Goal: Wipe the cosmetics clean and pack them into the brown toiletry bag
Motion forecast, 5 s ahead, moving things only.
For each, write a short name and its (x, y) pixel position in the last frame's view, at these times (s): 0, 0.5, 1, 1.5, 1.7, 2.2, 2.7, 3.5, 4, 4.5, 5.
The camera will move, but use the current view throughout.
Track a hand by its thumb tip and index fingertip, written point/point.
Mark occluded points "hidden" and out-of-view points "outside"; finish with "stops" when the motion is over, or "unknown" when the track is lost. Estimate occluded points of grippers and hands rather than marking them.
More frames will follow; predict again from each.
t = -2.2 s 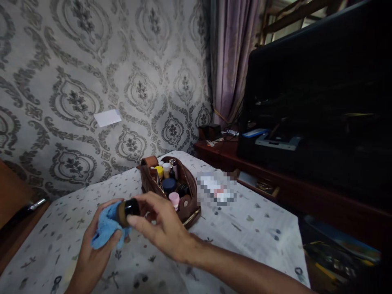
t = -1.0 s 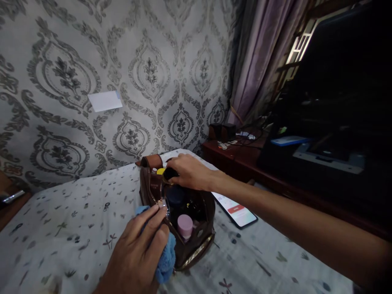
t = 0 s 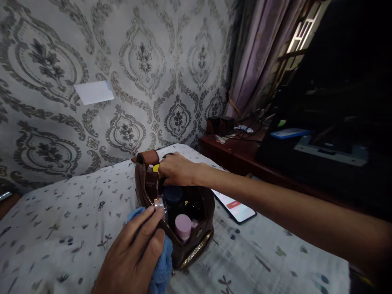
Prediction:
blue cleaning cloth: (160, 256) (156, 263) outside outside outside outside outside outside outside outside outside
brown leather toiletry bag: (176, 215) (176, 215) (168, 210) (169, 213) stops
left hand: (150, 252)/(164, 235) (140, 258)/(166, 237) outside/(70, 282) outside outside (77, 293)/(81, 284) (67, 282)/(78, 273) (58, 293)/(80, 270) outside/(88, 267) outside/(88, 260) (68, 291)/(90, 263)
right hand: (165, 181)/(164, 179) (167, 177)/(174, 180) outside outside outside outside/(91, 283) outside/(89, 283) outside/(88, 272) (89, 286)/(105, 260) outside/(91, 278) outside/(83, 282)

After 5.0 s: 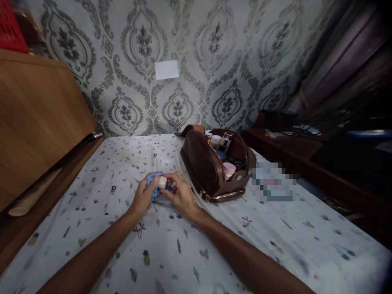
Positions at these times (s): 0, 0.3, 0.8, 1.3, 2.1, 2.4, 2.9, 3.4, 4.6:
right hand: (162, 190)/(161, 179) (161, 189)/(162, 180) (165, 179)/(165, 184) (160, 185)/(162, 177) (165, 177)/(167, 185) (160, 185)/(164, 178) (163, 179)/(165, 184) (162, 180)/(164, 183) (160, 183)/(164, 183)

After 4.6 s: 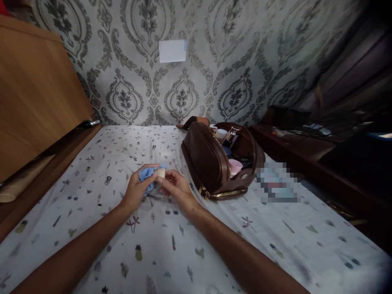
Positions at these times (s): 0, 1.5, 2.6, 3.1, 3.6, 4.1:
blue cleaning cloth: (147, 177) (151, 177) (169, 162) (212, 159) (212, 165) (213, 165)
small jar with gold lid: (161, 174) (164, 173) (192, 158) (243, 128) (227, 130) (223, 134)
left hand: (158, 172)/(158, 169) (163, 178)/(159, 169) (183, 153)/(178, 149) (217, 154)/(221, 144) (207, 166)/(226, 149) (208, 166)/(225, 148)
right hand: (157, 177)/(162, 177) (164, 174)/(164, 171) (187, 166)/(188, 154) (242, 132)/(244, 125) (227, 132)/(227, 127) (226, 134)/(225, 128)

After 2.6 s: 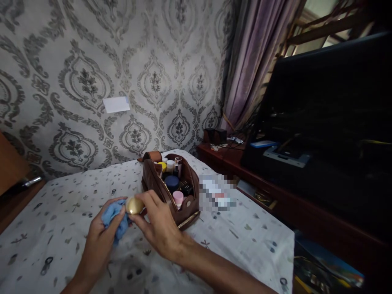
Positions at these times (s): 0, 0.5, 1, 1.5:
blue cleaning cloth: (115, 218) (154, 200) (157, 205) (157, 205)
small jar with gold lid: (135, 207) (166, 172) (168, 165) (167, 168)
left hand: (125, 205)/(126, 197) (156, 195)/(161, 183) (154, 207)/(165, 186) (154, 206)/(164, 186)
right hand: (132, 216)/(131, 205) (165, 176)/(167, 169) (168, 167)/(168, 162) (169, 168)/(168, 162)

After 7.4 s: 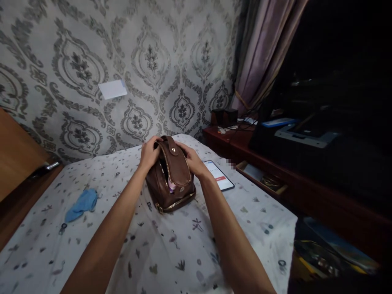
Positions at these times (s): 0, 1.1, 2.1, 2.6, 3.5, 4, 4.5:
left hand: (161, 145)/(164, 142) (169, 177)/(170, 160) (165, 177)/(168, 159) (166, 178)/(164, 156) (163, 181)/(163, 158) (163, 183)/(163, 157) (168, 182)/(163, 156)
right hand: (173, 157)/(170, 142) (177, 166)/(175, 150) (178, 192)/(188, 165) (183, 173)/(179, 150) (161, 163)/(170, 148) (160, 173)/(169, 150) (161, 172)/(169, 148)

